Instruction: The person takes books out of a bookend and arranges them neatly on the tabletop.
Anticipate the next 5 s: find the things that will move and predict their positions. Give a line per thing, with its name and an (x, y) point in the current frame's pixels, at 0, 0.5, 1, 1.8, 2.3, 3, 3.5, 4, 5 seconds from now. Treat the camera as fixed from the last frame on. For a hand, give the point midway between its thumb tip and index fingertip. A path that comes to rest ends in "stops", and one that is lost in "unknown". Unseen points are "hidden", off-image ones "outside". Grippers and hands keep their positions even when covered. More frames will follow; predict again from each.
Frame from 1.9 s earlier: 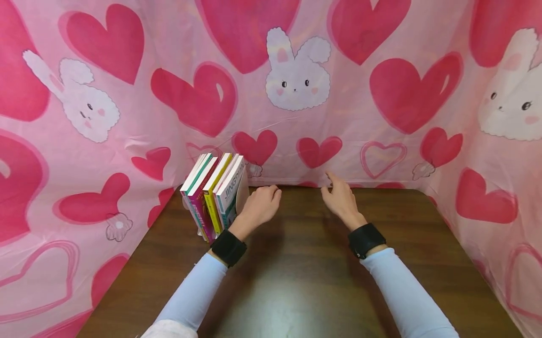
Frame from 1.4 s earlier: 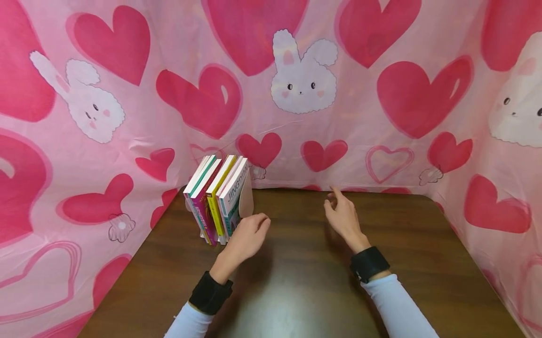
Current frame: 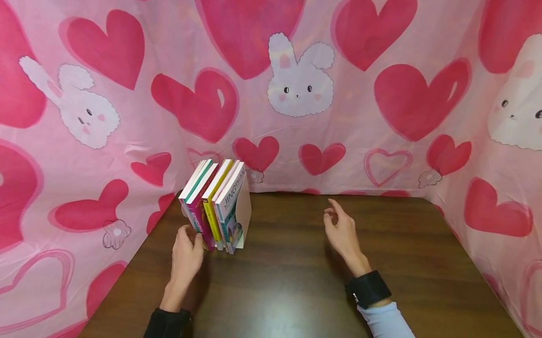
pink illustrated storybook: (194, 194) (194, 194) (194, 194) (195, 194) (191, 198) (188, 202) (187, 204) (186, 210) (185, 214)
left hand: (193, 231) (195, 225) (195, 226) (192, 222) (190, 220) (188, 227) (191, 226) (188, 232) (190, 232)

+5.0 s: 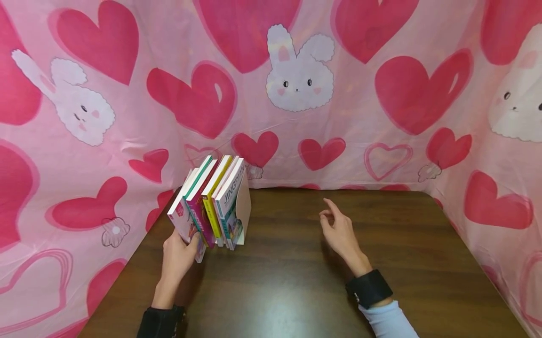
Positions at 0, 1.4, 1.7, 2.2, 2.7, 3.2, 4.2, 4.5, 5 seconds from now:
pink illustrated storybook: (185, 212) (185, 215) (184, 216) (183, 218) (180, 223) (179, 227) (177, 235) (176, 236) (174, 241)
left hand: (190, 229) (191, 228) (188, 229) (184, 233) (180, 238) (178, 243) (173, 251) (173, 253) (171, 260)

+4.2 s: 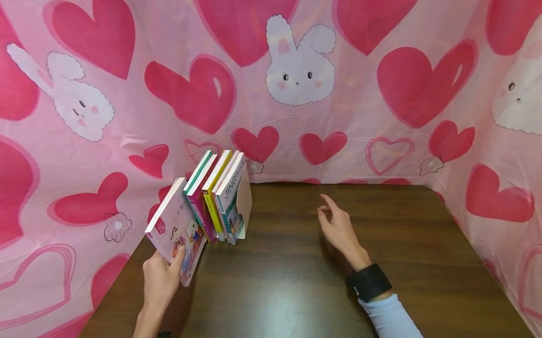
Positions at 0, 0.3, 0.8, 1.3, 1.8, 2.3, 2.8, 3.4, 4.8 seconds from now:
pink illustrated storybook: (178, 230) (177, 231) (175, 237) (174, 241) (172, 244) (173, 244) (178, 245) (186, 246) (202, 244)
left hand: (175, 247) (174, 248) (172, 255) (171, 261) (170, 264) (172, 265) (176, 266) (183, 266) (199, 262)

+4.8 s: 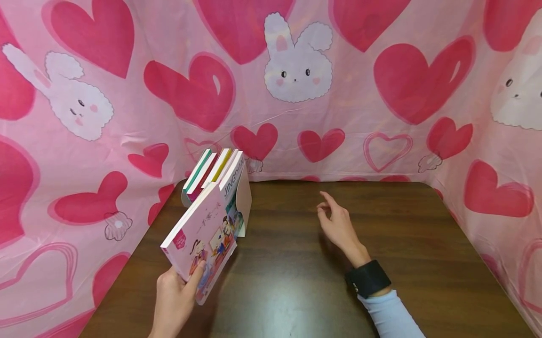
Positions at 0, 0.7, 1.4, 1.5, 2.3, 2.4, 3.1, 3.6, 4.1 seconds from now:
pink illustrated storybook: (202, 241) (213, 235) (223, 229) (225, 227) (235, 221) (237, 221) (242, 220) (247, 217) (252, 217)
left hand: (199, 260) (208, 251) (216, 241) (217, 238) (226, 227) (227, 226) (230, 223) (235, 219) (240, 218)
right hand: (320, 201) (319, 202) (315, 204) (314, 205) (313, 205) (314, 205) (298, 205) (281, 207) (277, 209)

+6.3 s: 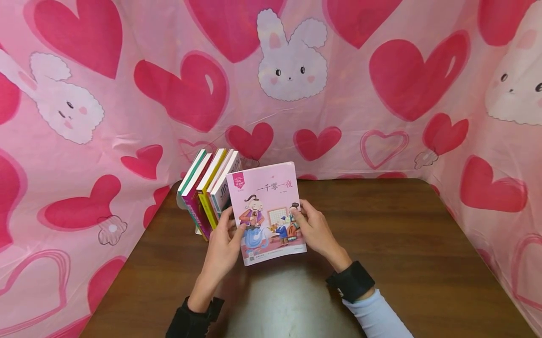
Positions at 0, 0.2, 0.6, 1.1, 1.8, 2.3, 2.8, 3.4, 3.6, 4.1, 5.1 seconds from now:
pink illustrated storybook: (268, 213) (270, 213) (275, 214) (284, 211) (296, 212) (301, 213) (305, 218) stops
left hand: (241, 217) (243, 214) (248, 214) (257, 216) (270, 214) (276, 215) (283, 222) (285, 224) stops
right hand: (291, 209) (293, 208) (297, 208) (304, 208) (317, 208) (322, 212) (324, 218) (323, 222) stops

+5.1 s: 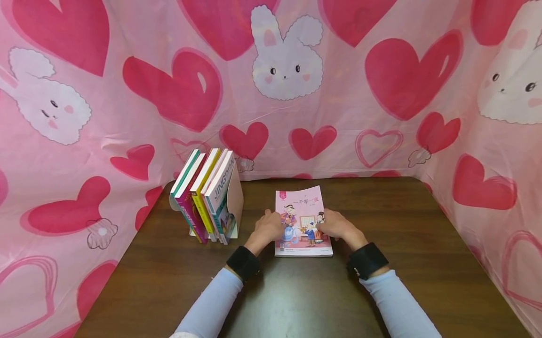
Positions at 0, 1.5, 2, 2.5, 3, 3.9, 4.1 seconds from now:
left hand: (282, 227) (279, 220) (271, 224) (241, 237) (201, 243) (188, 220) (190, 220)

